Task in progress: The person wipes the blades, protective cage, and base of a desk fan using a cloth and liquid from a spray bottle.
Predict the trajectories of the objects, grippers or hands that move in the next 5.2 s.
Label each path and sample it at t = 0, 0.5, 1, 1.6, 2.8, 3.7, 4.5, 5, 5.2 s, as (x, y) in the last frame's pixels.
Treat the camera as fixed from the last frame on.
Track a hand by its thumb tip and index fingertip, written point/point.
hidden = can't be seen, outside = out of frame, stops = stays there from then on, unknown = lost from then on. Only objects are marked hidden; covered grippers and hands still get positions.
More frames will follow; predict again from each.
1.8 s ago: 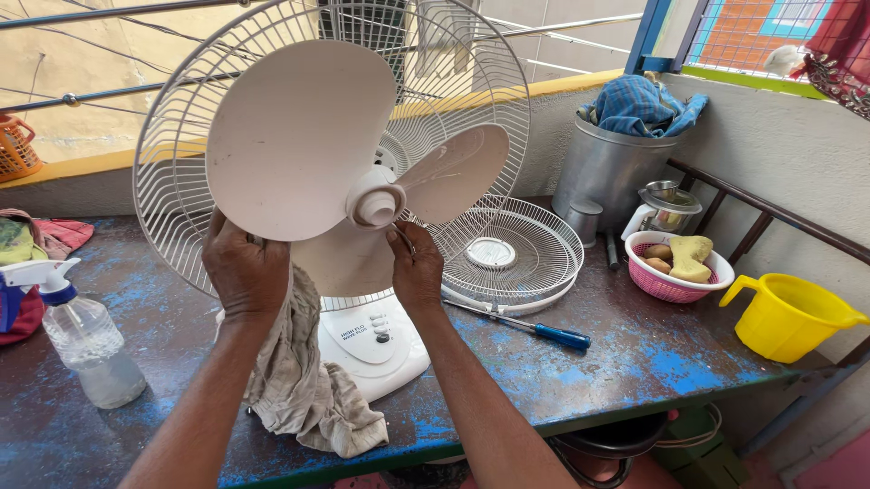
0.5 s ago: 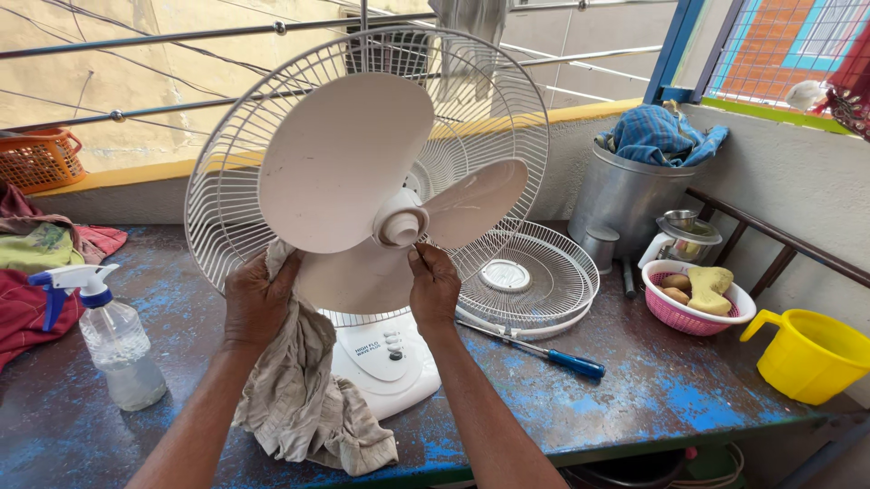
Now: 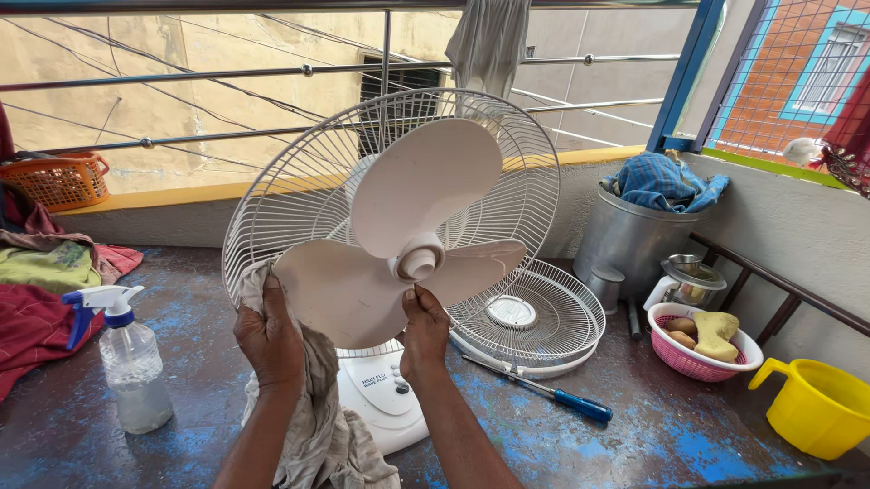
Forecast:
grey-beige cleaning cloth: (315, 407) (308, 401) (326, 392) (323, 387) (317, 405) (322, 407) (315, 406) (308, 410) (310, 411)
left hand: (272, 283)/(284, 279) (246, 297)/(268, 279) (298, 266)/(319, 257) (288, 271)/(308, 259) (268, 264)/(292, 256) (267, 301)/(288, 277) (244, 264)/(292, 255) (250, 282)/(278, 273) (262, 274)/(278, 258)
right hand: (408, 293)/(405, 287) (391, 290)/(382, 283) (381, 284)/(372, 296) (379, 282)/(383, 291) (379, 285)/(384, 298) (391, 289)/(395, 298) (307, 278)/(363, 198) (324, 291)/(362, 210) (327, 291)/(364, 211)

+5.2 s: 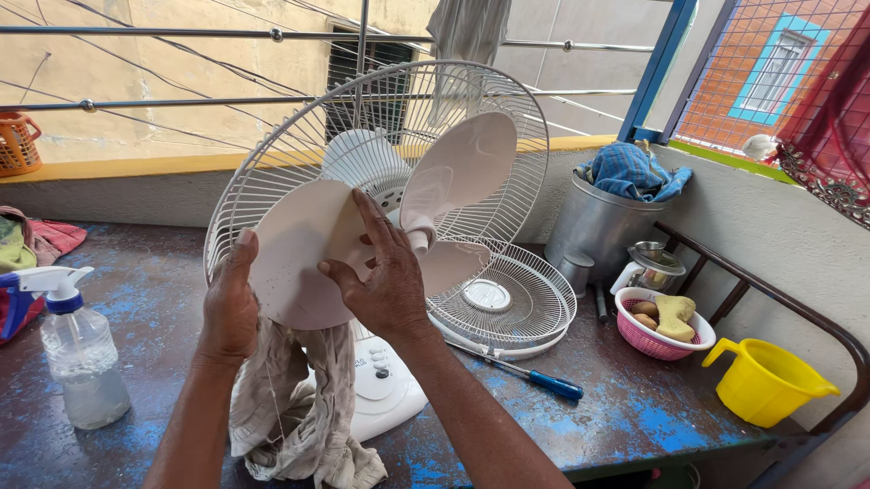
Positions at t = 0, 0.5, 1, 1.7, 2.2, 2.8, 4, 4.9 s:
grey-beige cleaning cloth: (296, 397) (290, 389) (287, 382) (301, 383) (304, 385) (256, 378) (352, 418) (324, 420)
left hand: (244, 254)/(260, 237) (290, 200)/(302, 209) (342, 218)/(351, 210) (353, 231)/(353, 223) (278, 249)/(298, 235) (153, 339)/(190, 312) (313, 394)/(309, 374) (305, 392)/(295, 370)
right hand: (320, 272)/(361, 189) (323, 266)/(357, 196) (342, 265)/(368, 208) (360, 269)/(376, 217) (358, 267)/(380, 210) (360, 315)/(367, 261) (348, 406)/(352, 372) (332, 386)/(317, 373)

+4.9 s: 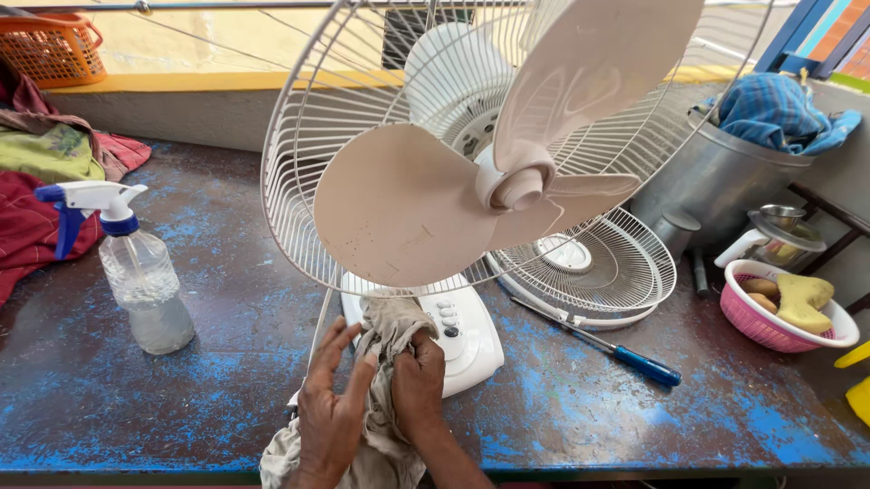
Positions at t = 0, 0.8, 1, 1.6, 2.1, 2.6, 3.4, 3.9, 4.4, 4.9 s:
grey-beige cleaning cloth: (378, 374) (260, 348) (203, 343) (248, 329) stops
clear spray bottle with blue and white trigger: (141, 276) (141, 276) (141, 276) (133, 241) (91, 290) (402, 480) (476, 363) (463, 357) (483, 382) (466, 415)
left hand: (368, 358)/(355, 328) (218, 344)/(237, 341) (125, 345)/(132, 331) (174, 244)/(95, 223) (156, 300)/(112, 232) outside/(429, 350) (497, 408)/(470, 316) (484, 402)/(469, 355) (513, 430)/(486, 368) (510, 462)/(481, 394)
right hand: (396, 349)/(379, 332) (250, 380)/(236, 325) (202, 347)/(196, 281) (168, 267)/(196, 230) outside/(71, 176) outside/(383, 321) (490, 328)/(508, 300) (451, 347)/(485, 290) (470, 356)/(494, 302) (448, 382)/(473, 328)

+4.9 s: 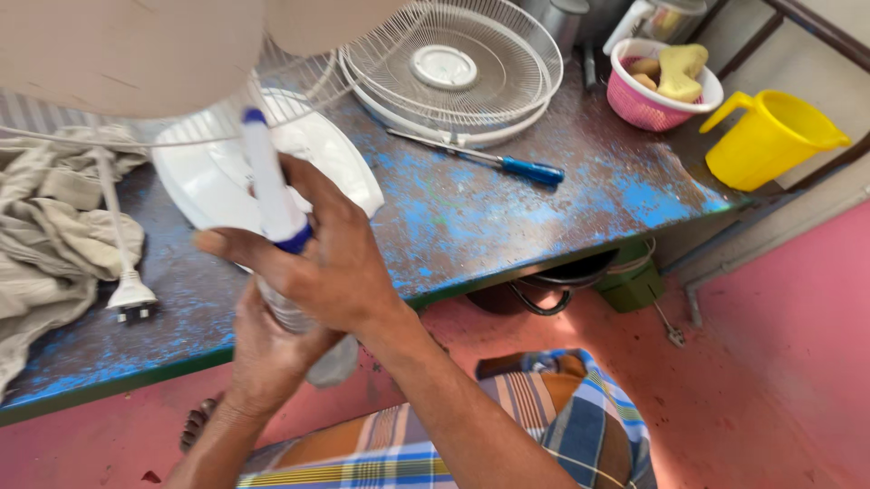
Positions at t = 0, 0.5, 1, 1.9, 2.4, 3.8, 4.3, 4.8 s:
clear spray bottle with blue and white trigger: (295, 278) (300, 356) (338, 349) (367, 331) (333, 355) (386, 363) (408, 361) (350, 365)
left hand: (353, 314)/(315, 251) (360, 375)/(318, 293) (376, 382)/(336, 299) (313, 322)/(338, 257) (221, 198)/(239, 180) (239, 207)/(239, 175) (159, 195)/(167, 179) (193, 195)/(202, 174)
right hand: (209, 242)/(257, 165) (244, 302)/(271, 245) (274, 303)/(300, 254) (306, 277)/(323, 260) (265, 287)/(297, 282) (315, 285)/(333, 276) (355, 267)/(367, 269) (292, 287)/(312, 290)

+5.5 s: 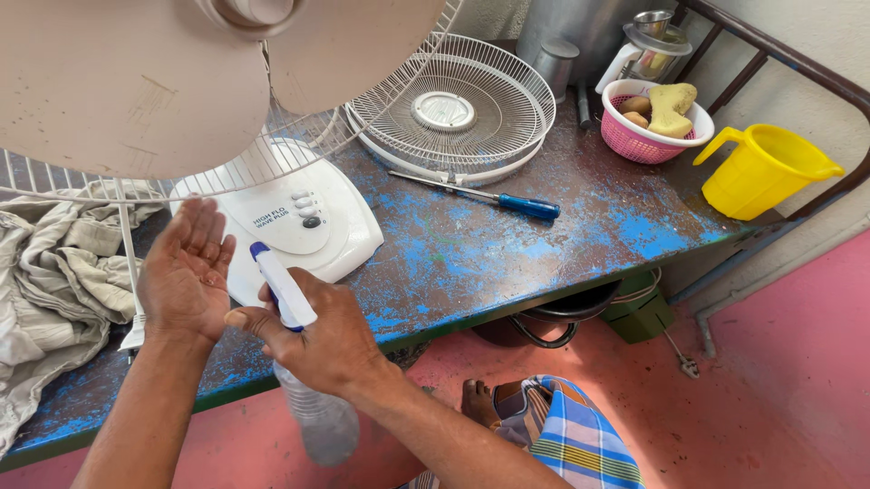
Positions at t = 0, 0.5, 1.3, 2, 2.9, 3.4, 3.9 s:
clear spray bottle with blue and white trigger: (307, 369) (294, 342) (289, 413) (278, 472) (329, 319) (306, 280) (333, 216)
left hand: (180, 221)/(199, 200) (109, 214)/(132, 194) (81, 144)/(85, 139) outside outside outside unknown
right hand: (234, 319)/(264, 306) (209, 310)/(241, 276) (132, 358)/(217, 296) (41, 393)/(126, 301) (95, 76)/(203, 67) unknown

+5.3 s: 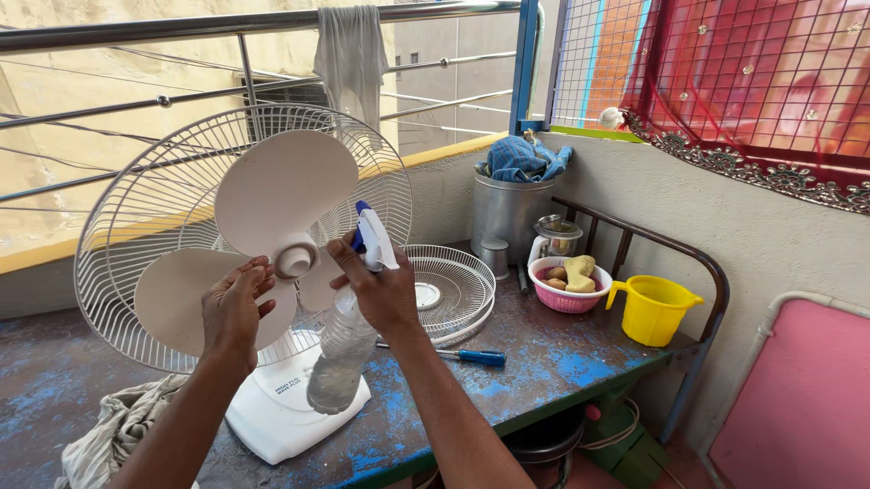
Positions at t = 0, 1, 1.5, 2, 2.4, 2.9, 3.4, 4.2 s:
clear spray bottle with blue and white trigger: (349, 323) (325, 416) (378, 409) (345, 432) (310, 457) (304, 450) (312, 463) (231, 355)
left hand: (258, 270)/(268, 263) (278, 296)/(296, 295) (308, 307)/(319, 308) (299, 320)/(311, 320) (263, 343)/(276, 344) (238, 370)/(245, 369) (254, 378)/(269, 373) (161, 202)/(181, 187)
right hand: (334, 248)/(341, 250) (297, 346)/(305, 339) (368, 333)/(373, 337) (333, 360)/(337, 361) (287, 392)/(297, 387) (284, 388)/(294, 381) (273, 409)/(283, 396) (181, 286)/(193, 274)

